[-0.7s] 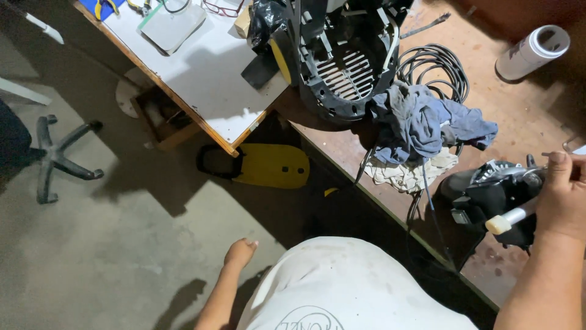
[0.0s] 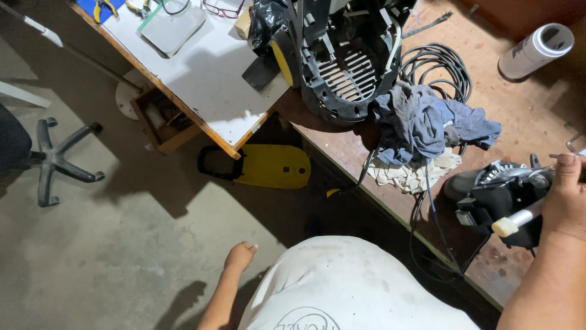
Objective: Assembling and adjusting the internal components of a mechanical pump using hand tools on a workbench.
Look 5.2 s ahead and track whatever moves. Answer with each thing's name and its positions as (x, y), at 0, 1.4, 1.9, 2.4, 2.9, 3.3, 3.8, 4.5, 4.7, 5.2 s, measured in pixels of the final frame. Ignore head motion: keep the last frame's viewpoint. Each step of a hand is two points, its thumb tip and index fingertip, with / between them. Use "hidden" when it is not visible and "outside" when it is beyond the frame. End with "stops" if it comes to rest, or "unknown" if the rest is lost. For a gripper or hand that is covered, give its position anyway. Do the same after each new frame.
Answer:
small metal hex key: (556, 156) (560, 157) outside (567, 261) outside stops
small dark grey rag: hidden hidden (551, 227) (551, 227) (549, 227) (563, 201) (535, 189) (535, 179) (539, 177) outside
left hand: (256, 244)/(251, 251) (258, 243)/(254, 251) (281, 228)/(276, 239) (407, 194)/(398, 189) (431, 217)/(422, 209) (487, 251)/(477, 238) (403, 270)/(394, 259) (423, 270)/(414, 260) (425, 265)/(417, 255) (566, 267)/(548, 242)
right hand: (569, 152)/(558, 159) (570, 155)/(567, 163) outside (542, 262)/(544, 260) (536, 229)/(542, 228) (531, 186)/(537, 180) (485, 168)/(489, 167) (496, 156)/(508, 145) (494, 164)/(489, 159) outside

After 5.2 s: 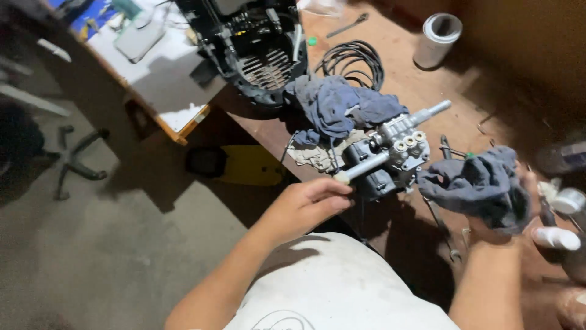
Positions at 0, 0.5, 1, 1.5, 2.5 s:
small dark grey rag: (476, 186) (396, 204) (429, 240) (436, 238) (283, 225)
left hand: (344, 203)/(352, 189) (413, 192)/(405, 193) (452, 257)/(469, 225) (454, 272)/(455, 235) (350, 237)/(347, 205)
right hand: (515, 176)/(492, 177) (429, 217)/(411, 175) (491, 228)/(468, 200) (467, 200)/(490, 187) (385, 316)/(355, 187)

